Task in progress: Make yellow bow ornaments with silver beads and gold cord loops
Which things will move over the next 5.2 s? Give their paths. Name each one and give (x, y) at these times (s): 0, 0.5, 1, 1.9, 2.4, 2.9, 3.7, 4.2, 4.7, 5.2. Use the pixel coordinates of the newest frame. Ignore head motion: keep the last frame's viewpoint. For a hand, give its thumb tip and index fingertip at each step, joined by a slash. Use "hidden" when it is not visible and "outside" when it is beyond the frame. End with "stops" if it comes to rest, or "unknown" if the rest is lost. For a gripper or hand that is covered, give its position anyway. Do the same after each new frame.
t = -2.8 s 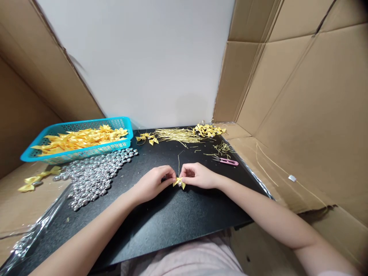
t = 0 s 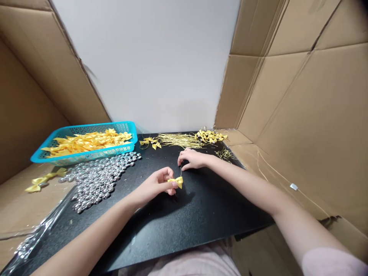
yellow bow with silver bead and gold tie: (177, 182) (169, 143) (172, 160) (183, 183) (185, 184) (180, 178) (185, 184) (184, 184) (185, 186) (179, 181)
left hand: (179, 182)/(171, 179) (171, 142)/(165, 143) (177, 164)/(173, 162) (188, 188)/(189, 187) (191, 193)/(192, 187) (187, 182)/(184, 175) (187, 188)/(190, 182) (188, 189)/(189, 178) (191, 193)/(192, 183) (179, 183)/(184, 181)
right hand: (183, 172)/(180, 169) (174, 157)/(170, 170) (182, 139)/(179, 139) (181, 130)/(178, 130) (178, 127)/(175, 128) (178, 129)/(177, 131) (176, 139)/(175, 140) (177, 139)/(177, 139) (173, 143)/(172, 144) (177, 139)/(177, 139)

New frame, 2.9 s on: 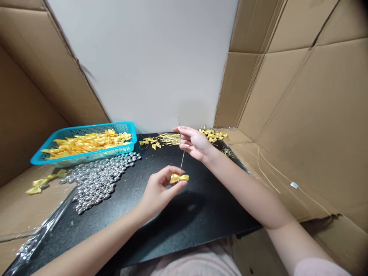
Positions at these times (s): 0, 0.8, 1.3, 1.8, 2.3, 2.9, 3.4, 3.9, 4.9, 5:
yellow bow with silver bead and gold tie: (179, 179) (184, 184) (184, 184) (185, 186) (178, 181) (177, 190) (176, 198) stops
left hand: (186, 183)/(184, 175) (187, 189)/(190, 182) (188, 189)/(189, 178) (191, 193)/(192, 183) (179, 183)/(184, 181) (171, 196)/(172, 200) (168, 196)/(179, 184) (168, 230)/(182, 203) (171, 222)/(182, 202) (171, 222)/(182, 202)
right hand: (177, 129)/(175, 131) (175, 140)/(174, 140) (177, 139)/(176, 139) (173, 143)/(172, 145) (176, 139)/(176, 139) (176, 151)/(176, 153) (176, 159)/(174, 155) (186, 211)/(179, 205) (177, 193)/(177, 193) (176, 192)/(178, 193)

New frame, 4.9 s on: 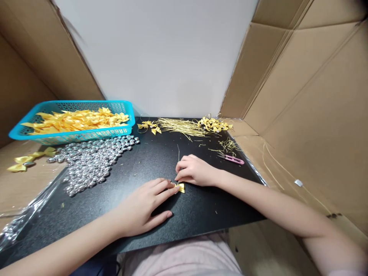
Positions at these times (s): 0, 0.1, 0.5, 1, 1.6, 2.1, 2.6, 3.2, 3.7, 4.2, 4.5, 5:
yellow bow with silver bead and gold tie: (178, 187) (178, 186) (178, 184) (179, 185) (179, 189) (179, 188) (175, 194) stops
gold cord piece: hidden hidden hidden hidden hidden hidden (197, 136) (182, 146) (172, 150) (176, 174) stops
left hand: (170, 210)/(183, 191) (170, 210)/(182, 191) (173, 209)/(183, 192) (178, 207)/(183, 189) (178, 214)/(183, 192) (178, 214)/(186, 189) (175, 197)/(181, 182) (178, 152)/(178, 147) (167, 154)/(165, 161) (167, 176)/(163, 186) (169, 176)/(166, 186) (166, 173)/(160, 191)
right hand: (177, 182)/(177, 182) (176, 181)/(178, 181) (175, 179)/(179, 179) (176, 179)/(181, 179) (179, 163)/(180, 164) (179, 144)/(180, 147) (198, 137)/(199, 133) (192, 138)/(192, 140) (184, 154)/(179, 155) (182, 174)/(179, 173) (186, 173)/(184, 177) (183, 178)/(185, 183)

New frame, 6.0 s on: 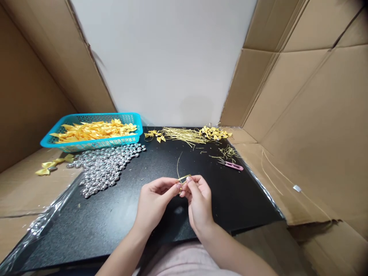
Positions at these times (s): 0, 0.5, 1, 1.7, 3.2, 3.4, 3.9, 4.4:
gold cord piece: (183, 179) (176, 182) (173, 183) (172, 187) (180, 189) (178, 188) stops
left hand: (183, 186)/(181, 184) (177, 180)/(172, 179) (170, 175)/(165, 176) (168, 177)/(163, 179) (176, 187)/(176, 190) (174, 186)/(173, 191) (169, 185)/(169, 190) (169, 184)/(170, 190)
right hand: (188, 177)/(189, 183) (178, 184)/(180, 181) (178, 183)/(181, 184) (176, 184)/(179, 184) (180, 183)/(187, 180) (178, 184)/(184, 181) (179, 186)/(178, 190) (178, 186)/(178, 193)

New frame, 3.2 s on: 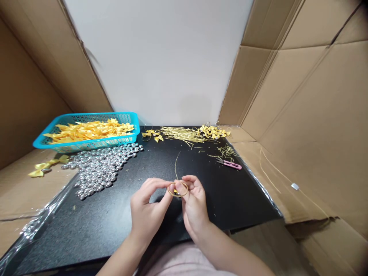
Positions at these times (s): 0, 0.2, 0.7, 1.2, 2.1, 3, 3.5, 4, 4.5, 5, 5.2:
gold cord piece: (178, 189) (175, 189) (173, 188) (173, 188) (173, 190) (190, 186) (182, 167) (181, 174) stops
left hand: (173, 187)/(173, 190) (171, 186)/(170, 191) (166, 185)/(166, 191) (166, 185)/(167, 191) (168, 186)/(170, 192) (184, 182)/(184, 186) (180, 168)/(180, 171) (182, 172)/(182, 176) (179, 175)/(179, 176) stops
right hand: (177, 183)/(184, 180) (175, 184)/(181, 181) (176, 186)/(175, 191) (175, 186)/(176, 194) (175, 187)/(175, 193) (187, 181)/(188, 187) (184, 166)/(184, 169) (185, 171)/(185, 175) (184, 172)/(184, 175) (182, 171)/(181, 173) (182, 172)/(181, 172)

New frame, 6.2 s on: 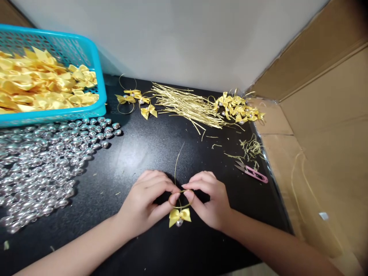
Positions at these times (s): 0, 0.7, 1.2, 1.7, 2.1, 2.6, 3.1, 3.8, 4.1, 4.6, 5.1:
yellow bow with silver bead and gold tie: (180, 216) (181, 217) (182, 183) (184, 185) (187, 192) (186, 194) (186, 195) (186, 195) (185, 194) (187, 197) (185, 207)
gold cord piece: (182, 199) (191, 202) (188, 199) (193, 194) (192, 200) (192, 202) (192, 202) (190, 203) (188, 203) (185, 208) (181, 217)
left hand: (176, 195)/(178, 196) (172, 215)/(172, 213) (181, 188)/(174, 190) (188, 190)/(182, 192) (190, 194)/(188, 197) (188, 192)/(185, 197) (190, 195)/(186, 198) (189, 197)/(181, 200) (190, 199)/(180, 200) (188, 201)/(175, 197) (187, 210)/(166, 203)
right hand: (187, 190)/(183, 191) (195, 194)/(194, 201) (191, 193)/(190, 197) (193, 188)/(193, 193) (196, 192)/(195, 198) (194, 193)/(193, 199) (193, 193)/(192, 200) (192, 194)/(191, 201) (191, 194)/(190, 201) (200, 183)/(197, 182) (176, 166)/(178, 172)

